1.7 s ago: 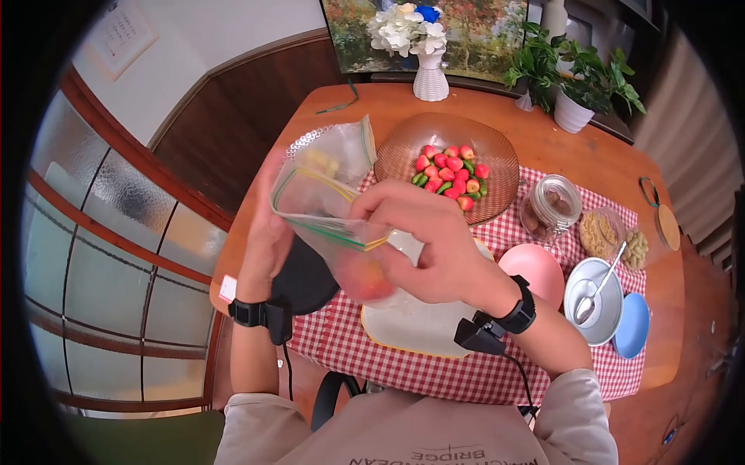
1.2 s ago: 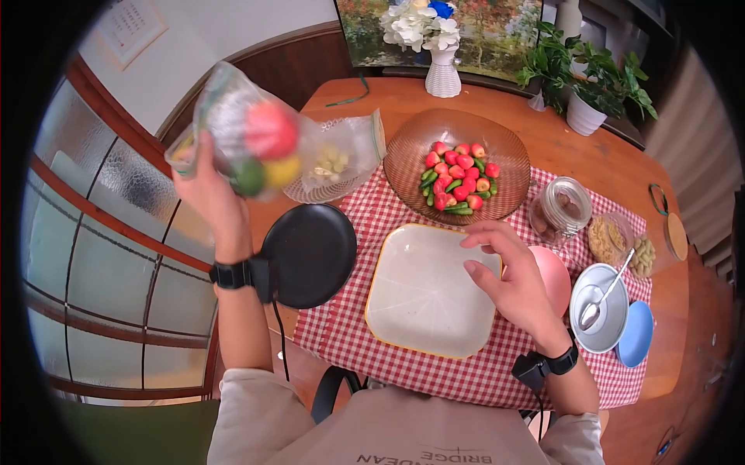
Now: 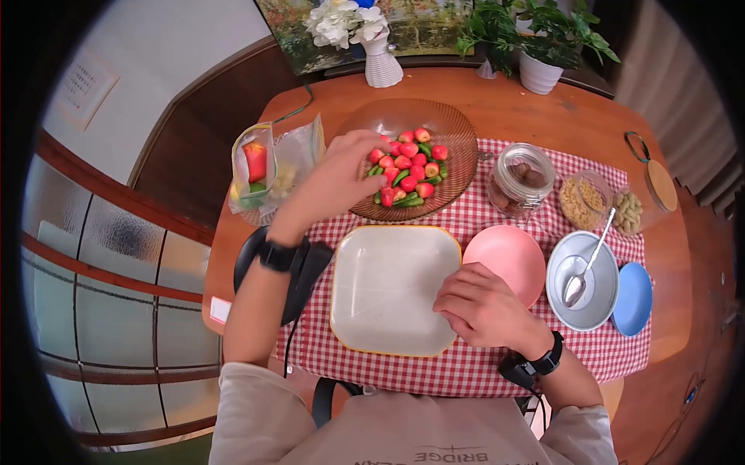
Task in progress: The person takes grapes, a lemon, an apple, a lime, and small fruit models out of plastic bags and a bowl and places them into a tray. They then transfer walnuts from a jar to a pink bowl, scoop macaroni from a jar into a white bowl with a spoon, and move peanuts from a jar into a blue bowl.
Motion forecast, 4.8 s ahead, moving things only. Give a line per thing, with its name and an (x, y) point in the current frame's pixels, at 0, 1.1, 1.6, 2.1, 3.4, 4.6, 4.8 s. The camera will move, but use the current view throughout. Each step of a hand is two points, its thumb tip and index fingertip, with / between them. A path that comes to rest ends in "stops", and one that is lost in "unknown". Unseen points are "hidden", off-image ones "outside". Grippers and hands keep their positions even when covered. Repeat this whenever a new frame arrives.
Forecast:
bunch of small red and green fruit models: (405, 170) (409, 180) (398, 170) (391, 234) (406, 174) (406, 233) (402, 256)
left hand: (375, 180)/(388, 146) (400, 199)/(419, 169) (396, 171)/(396, 166) (396, 244)/(397, 237) (394, 197)/(390, 156) (379, 264)/(379, 238) (382, 283)/(377, 256)
right hand: (453, 315)/(441, 310) (441, 294)/(415, 278) (440, 293)/(415, 275) (440, 291)/(414, 276) (412, 183)/(404, 147) (409, 244)/(402, 232) (414, 263)/(405, 247)

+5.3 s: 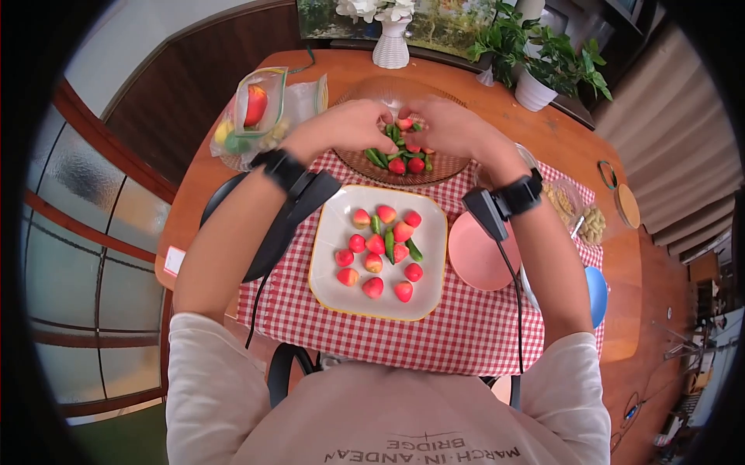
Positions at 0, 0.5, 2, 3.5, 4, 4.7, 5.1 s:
bunch of small red and green fruit models: (381, 250) (381, 250) (387, 222) (381, 250) stops
left hand: (391, 150)/(388, 124) (401, 179)/(401, 130) (378, 223)/(383, 198) (387, 179)/(383, 168) (395, 179)/(393, 168) (401, 151)/(406, 135) (368, 240)/(377, 211)
right hand: (409, 137)/(404, 119) (407, 178)/(405, 140) (398, 237)/(400, 206) (408, 175)/(409, 163) (405, 179)/(402, 167) (405, 149)/(398, 131) (401, 246)/(389, 219)

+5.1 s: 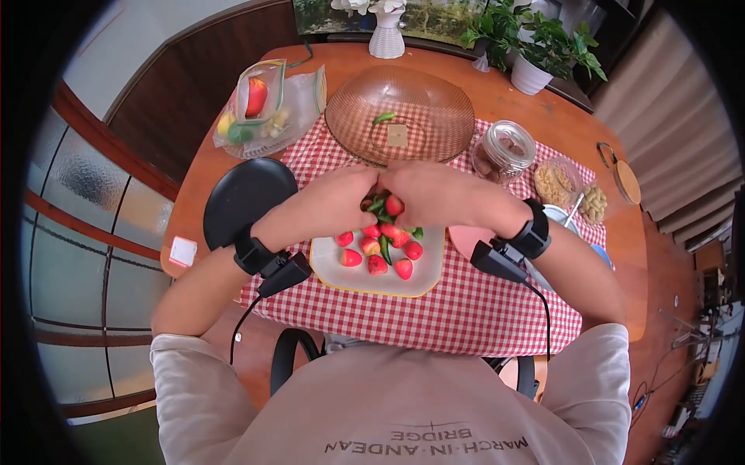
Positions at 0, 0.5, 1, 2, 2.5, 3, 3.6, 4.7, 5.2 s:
small green cucumber model: (383, 117) (385, 119) (404, 110) hidden hidden hidden hidden hidden hidden
left hand: (367, 216)/(375, 189) (397, 245)/(400, 192) (388, 230)/(394, 197) (378, 208)/(387, 163) (361, 269)/(393, 195) (380, 227)/(397, 169) (355, 259)/(389, 204) (353, 275)/(382, 207) (368, 212)/(384, 184)
right hand: (398, 220)/(386, 195) (393, 128)/(384, 118) (405, 124)/(402, 112) (379, 207)/(384, 188) (391, 266)/(372, 214) (391, 221)/(386, 199) (407, 269)/(379, 220) (413, 262)/(386, 219) (396, 230)/(387, 195)

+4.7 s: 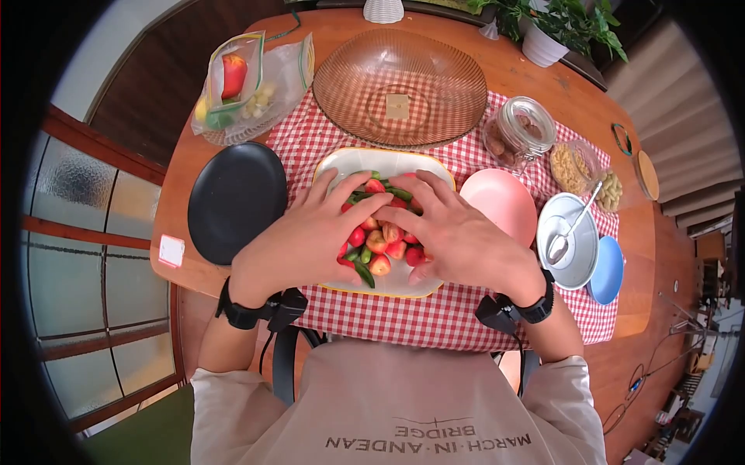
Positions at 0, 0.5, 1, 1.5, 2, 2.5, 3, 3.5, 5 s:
bunch of small red and green fruit models: (378, 231) (379, 213) (382, 227) (381, 220) (385, 213) (382, 227) (379, 212) (379, 232) (392, 212)
left hand: (352, 277)/(382, 199) (366, 202)/(384, 170) (367, 257)/(387, 180) (369, 221)/(385, 172) (371, 195)/(386, 149) (363, 259)/(387, 184) (366, 204)/(377, 167) (357, 268)/(378, 203) (358, 241)/(391, 188)
right hand: (418, 259)/(387, 214) (399, 222)/(388, 183) (405, 245)/(387, 201) (394, 239)/(377, 188) (407, 209)/(388, 179) (404, 254)/(379, 208) (398, 214)/(388, 179) (416, 262)/(384, 216) (430, 334)/(428, 328)

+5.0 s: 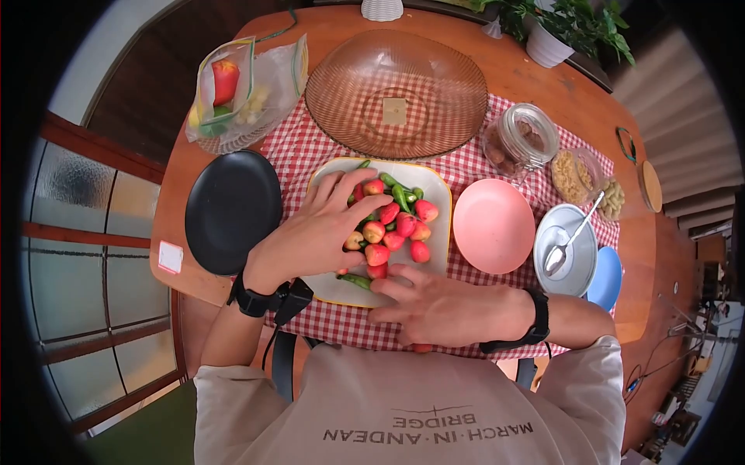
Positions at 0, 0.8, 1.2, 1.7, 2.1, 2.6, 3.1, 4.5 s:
bunch of small red and green fruit models: (387, 226) (373, 227) (370, 222) (375, 238) stops
small red fruit model: hidden hidden hidden (406, 212) (420, 177) (364, 113) stops
small red fruit model: hidden hidden hidden hidden hidden (426, 203) (442, 133) (411, 89)
left hand: (352, 253)/(385, 201) (364, 257)/(381, 182) (366, 223)/(378, 173) (367, 260)/(383, 201) (374, 239)/(382, 200) (374, 225)/(378, 199) (367, 226)/(371, 200) (331, 177)/(330, 162)
right hand: (422, 347)/(420, 340) (385, 253)/(373, 200) (394, 219)/(377, 190) (414, 240)/(399, 201) (403, 199)/(401, 156) (421, 225)/(423, 200) (413, 157)/(411, 112) (433, 226)/(429, 200)

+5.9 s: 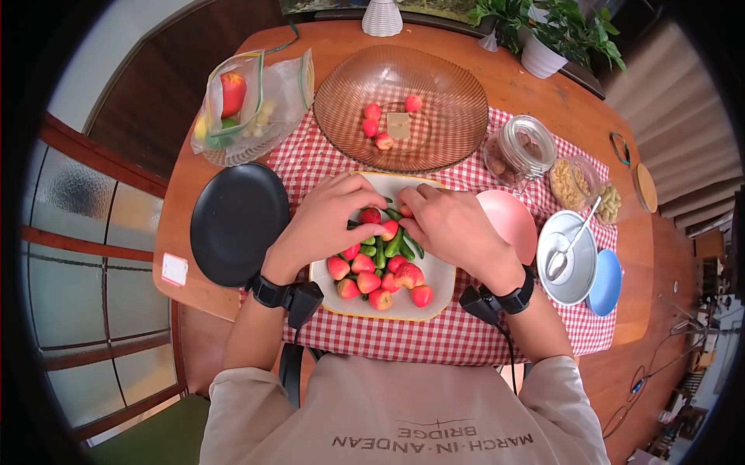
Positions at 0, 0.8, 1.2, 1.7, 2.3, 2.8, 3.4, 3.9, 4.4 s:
bunch of small red and green fruit models: (377, 255) (379, 263) (396, 255) (380, 263) stops
small red fruit model: (406, 209) (396, 108) stops
small red fruit model: hidden hidden hidden (401, 252) (431, 121) (413, 100) stops
small red fruit model: hidden hidden hidden (379, 201) (386, 210) (394, 221) (413, 132) stops
handful of small green cucumber models: hidden hidden hidden (384, 212) (360, 213) (365, 233) (381, 169) (371, 185) (368, 196)
small green cucumber model: hidden hidden hidden hidden hidden hidden (387, 178) (394, 194) (389, 70)
left hand: (376, 230)/(379, 207) (373, 243)/(382, 218) (380, 257)/(400, 223) (375, 222)/(388, 209) (375, 202)/(383, 188) (382, 230)/(414, 193) (377, 107)/(395, 147) (379, 127)/(378, 174) (357, 118)/(383, 179)
right hand: (413, 221)/(413, 206) (411, 245)/(404, 220) (425, 275)/(418, 222) (408, 270)/(410, 243) (458, 149)/(453, 114) (397, 236)/(396, 210) (419, 172)/(428, 128) (400, 209)/(404, 181) (372, 226)/(373, 183)

